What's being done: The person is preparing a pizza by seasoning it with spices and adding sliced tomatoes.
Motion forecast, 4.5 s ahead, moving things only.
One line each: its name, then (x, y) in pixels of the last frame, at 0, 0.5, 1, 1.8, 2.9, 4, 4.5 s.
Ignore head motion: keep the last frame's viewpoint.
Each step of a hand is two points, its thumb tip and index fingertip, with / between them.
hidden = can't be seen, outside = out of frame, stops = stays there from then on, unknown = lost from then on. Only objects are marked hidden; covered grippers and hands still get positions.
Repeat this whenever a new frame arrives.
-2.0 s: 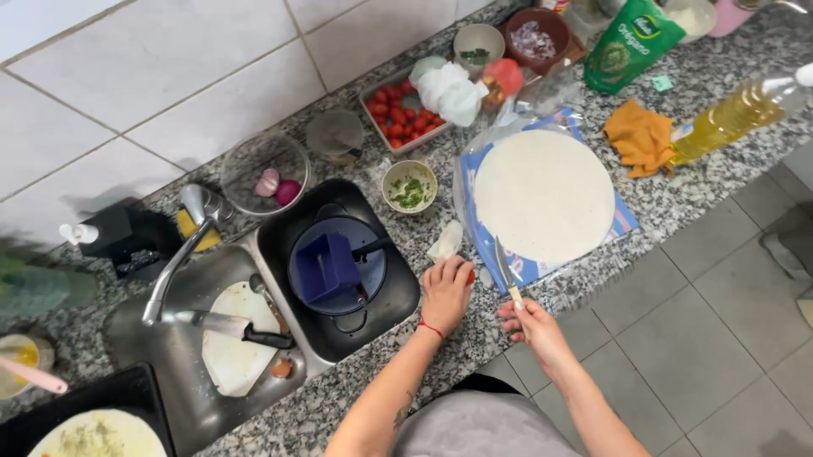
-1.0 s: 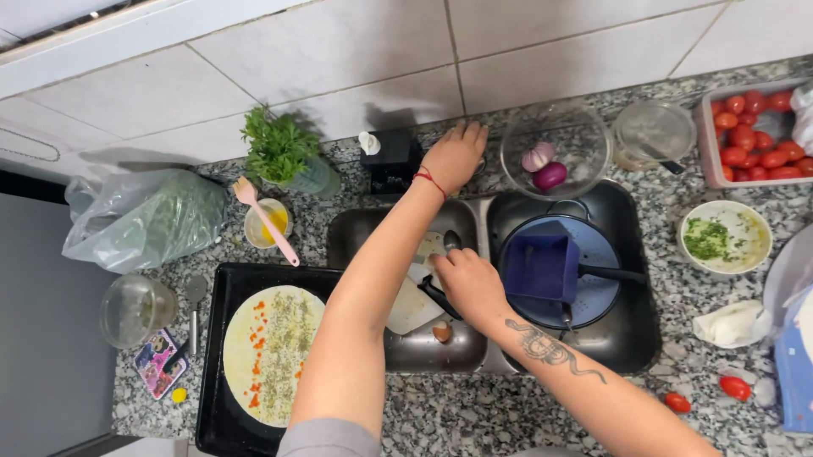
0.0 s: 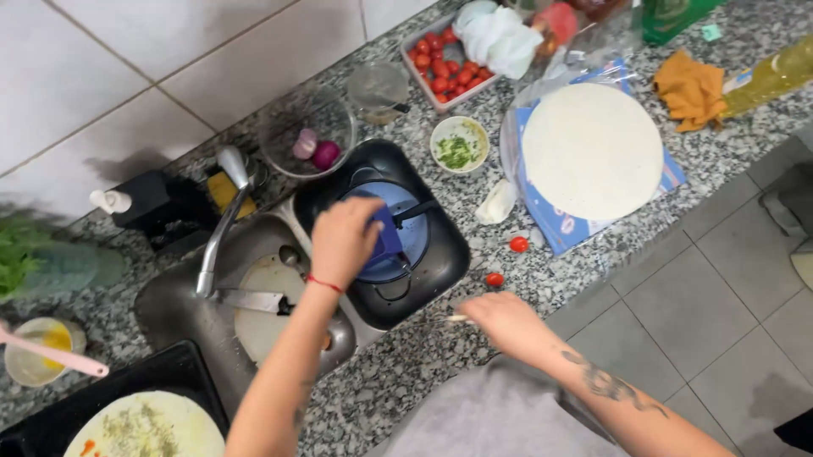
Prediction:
small knife with cream handle: (457, 319) (569, 250) (472, 284) (322, 404) (262, 385) (255, 406) (245, 413)
cherry tomato: (494, 279) (493, 265) (466, 298) (322, 435) (221, 443) (246, 439) (247, 443)
left hand: (378, 224)/(378, 204) (494, 279)/(493, 260) (457, 300)/(453, 274) (319, 437)/(323, 410) (234, 434)/(228, 415) (249, 440)/(256, 412) (247, 443)/(254, 419)
right hand: (481, 318)/(463, 310) (582, 276)/(573, 264) (472, 306)/(483, 289) (339, 434)/(351, 392) (276, 393)/(306, 403) (268, 437)/(274, 407) outside/(280, 408)

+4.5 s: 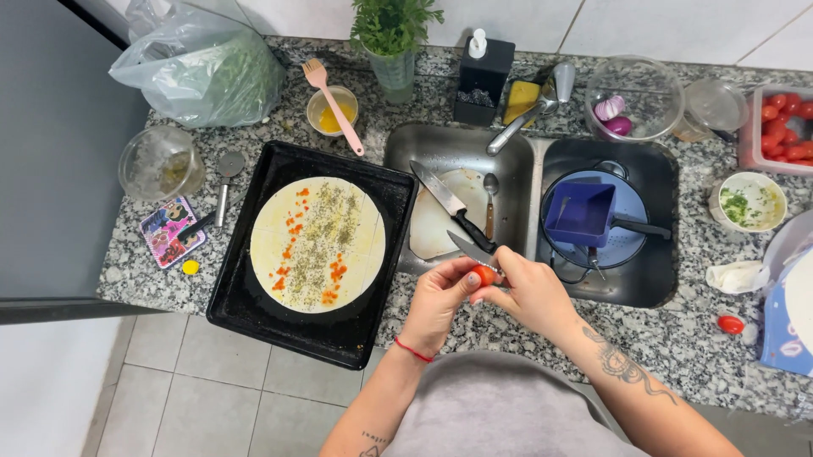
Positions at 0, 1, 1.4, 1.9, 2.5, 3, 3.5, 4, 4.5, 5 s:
small knife with cream handle: (480, 255) (474, 251) (468, 230) (464, 216) (456, 215) (479, 236) (488, 219) (482, 210) (369, 199) (420, 190)
cherry tomato: (483, 275) (478, 267) (472, 246) (466, 226) (465, 223) (461, 234) (464, 236) (443, 265) (447, 273) (407, 246)
cherry tomato slice: hidden hidden hidden hidden hidden hidden hidden (465, 223) (367, 218) (412, 207)
left hand: (474, 276)/(480, 265) (467, 264)/(477, 258) (462, 245)/(473, 240) (455, 226)/(461, 218) (456, 224)/(459, 219) (459, 233)/(463, 223) (463, 235)/(464, 231) (457, 263)/(452, 252) (454, 283)/(450, 267) (418, 238)/(424, 234)
right hand: (472, 301)/(503, 274) (473, 283)/(502, 266) (468, 257)/(494, 246) (469, 234)/(490, 240) (467, 227)/(462, 241) (485, 216)/(487, 253) (476, 241)/(474, 236) (469, 223)/(471, 223) (368, 219)/(383, 214) (414, 209)/(427, 205)

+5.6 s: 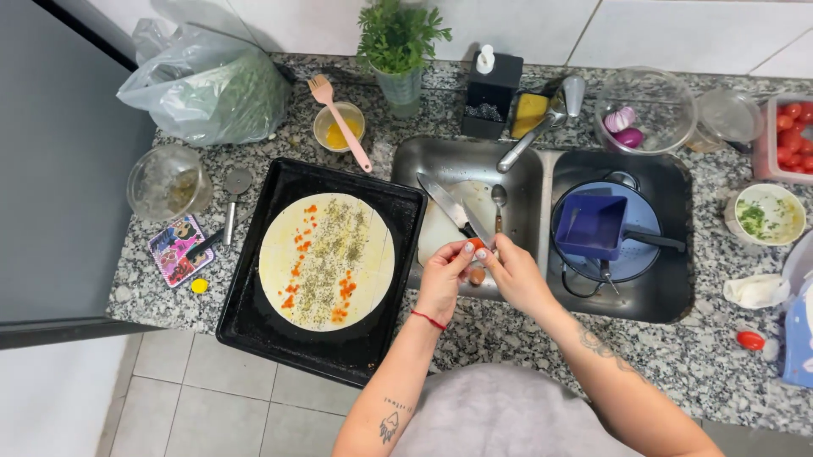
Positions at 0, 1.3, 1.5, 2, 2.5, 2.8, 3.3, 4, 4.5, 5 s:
small knife with cream handle: (481, 234) (477, 242) (492, 236) (460, 239) (366, 219) (360, 222) (383, 208) (451, 245) (451, 243) (453, 250)
cherry tomato: (475, 245) (473, 251) (473, 248) (433, 267) (355, 259) (351, 259) (359, 253) (452, 259) (456, 261) (460, 265)
left hand: (470, 247)/(475, 245) (469, 254)/(474, 250) (468, 255)/(472, 250) (451, 260)/(451, 256) (362, 255)/(359, 256) (360, 256)/(356, 258) (352, 258)/(357, 243) (445, 261)/(453, 248) (447, 262)/(451, 248) (452, 265)/(459, 255)
right hand: (479, 251)/(491, 253) (479, 252)/(482, 258) (477, 256)/(475, 249) (464, 248)/(467, 237) (375, 230)/(378, 224) (365, 236)/(371, 226) (385, 226)/(396, 219) (459, 266)/(474, 258) (456, 271)/(475, 258) (461, 274)/(480, 260)

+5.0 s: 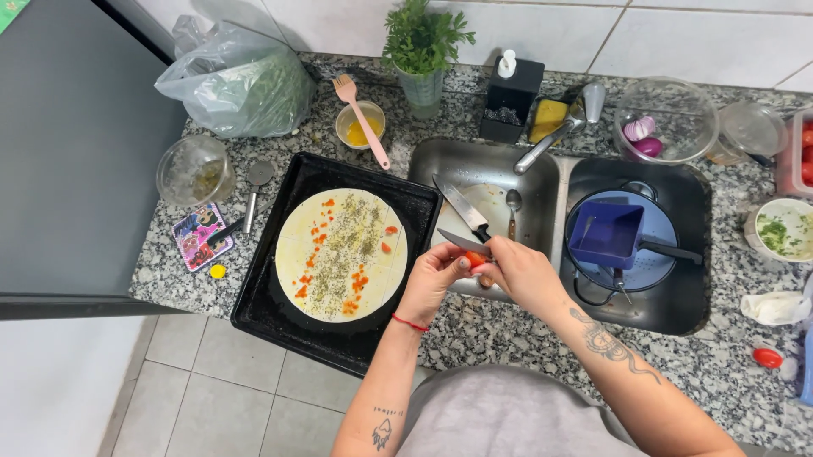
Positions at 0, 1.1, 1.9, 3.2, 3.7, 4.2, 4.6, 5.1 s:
small knife with cream handle: (469, 245) (462, 249) (471, 250) (451, 219) (377, 221) (375, 223) (429, 219) (498, 241)
cherry tomato: (475, 260) (471, 255) (470, 256) hidden (371, 247) (356, 252) (377, 254) (477, 258)
cherry tomato slice: hidden hidden hidden (439, 237) (383, 237) (383, 252) stops
left hand: (467, 260)/(474, 251) (466, 258)/(472, 248) (468, 258)/(475, 248) (412, 250)/(409, 244) (380, 252)/(372, 247) (368, 259)/(358, 249) (381, 260)/(382, 239) (472, 266)/(465, 241)
right hand: (476, 269)/(495, 257) (472, 260)/(475, 266) (483, 243)/(500, 278) (444, 240)/(444, 235) (386, 239)/(391, 228) (384, 238)/(388, 228) (430, 237)/(437, 242) (489, 256)/(484, 259)

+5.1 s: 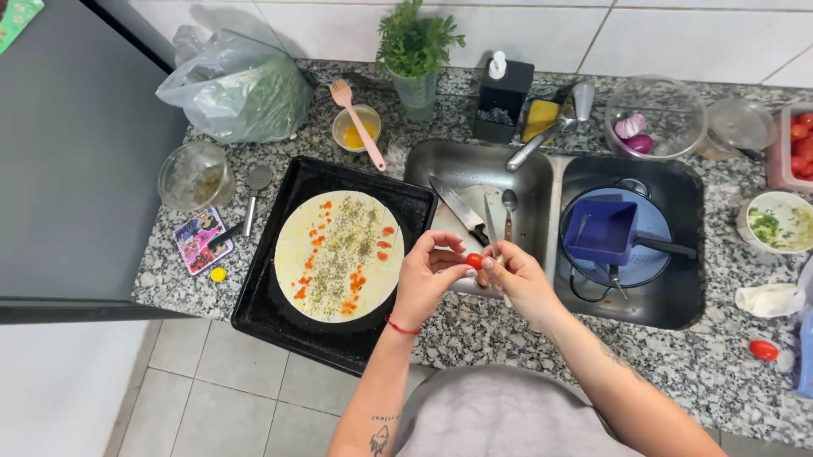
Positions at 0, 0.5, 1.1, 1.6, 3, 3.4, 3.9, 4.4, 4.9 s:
small knife with cream handle: (494, 244) (493, 241) (480, 243) (475, 242) (500, 222) (470, 240) (372, 251) (368, 248) (403, 269)
cherry tomato: (474, 260) (485, 254) (484, 257) (482, 254) (473, 253) (462, 265) (424, 314) (388, 314) (406, 283)
left hand: (469, 269)/(461, 244) (477, 261)/(483, 243) (478, 264)/(479, 250) (477, 256)/(477, 250) (469, 248)/(475, 241) (457, 259)/(461, 250) (420, 313)/(417, 301) (385, 314)/(384, 304) (400, 286)/(395, 279)
right hand: (485, 258)/(481, 262) (491, 266)/(509, 254) (491, 264)/(501, 259) (485, 258)/(501, 261) (502, 230)/(501, 261) (473, 257)/(474, 248) (378, 263)/(385, 256) (373, 267)/(383, 255) (416, 278)/(424, 291)

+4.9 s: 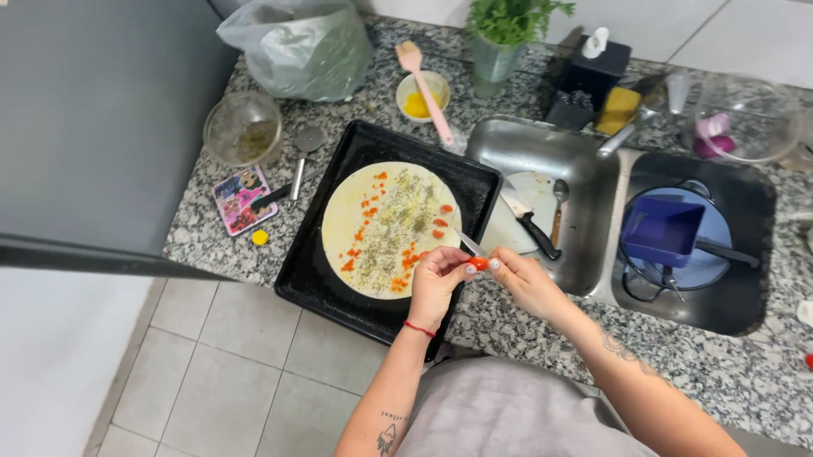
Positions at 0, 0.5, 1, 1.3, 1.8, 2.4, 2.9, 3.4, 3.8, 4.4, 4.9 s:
small knife with cream handle: (475, 249) (538, 230) (549, 222) (549, 221) (564, 214) (560, 225) (564, 223) (539, 244) (551, 262) (572, 242) (591, 222)
cherry tomato: (478, 264) (549, 244) (558, 234) (557, 229) (572, 219) (565, 229) (570, 229) (553, 250) (462, 227) (349, 199) (356, 194)
cherry tomato slice: hidden hidden hidden hidden (485, 227) (426, 273) stops
left hand: (471, 267)/(465, 259) (542, 246)/(525, 237) (556, 235)/(541, 227) (560, 230)/(547, 219) (487, 234)/(479, 224) (412, 279)/(419, 275) (424, 266)/(423, 261) (518, 255)/(526, 241) (543, 264)/(544, 260) (354, 203)/(350, 202) (354, 196)/(359, 189)
right hand: (491, 260)/(493, 274) (556, 245)/(560, 255) (566, 233)/(557, 247) (564, 226)/(551, 246) (579, 222)/(573, 245) (570, 231)/(568, 256) (575, 232)/(573, 256) (557, 250)/(563, 254) (552, 268)/(557, 264) (575, 253)/(581, 247) (601, 255)/(602, 229)

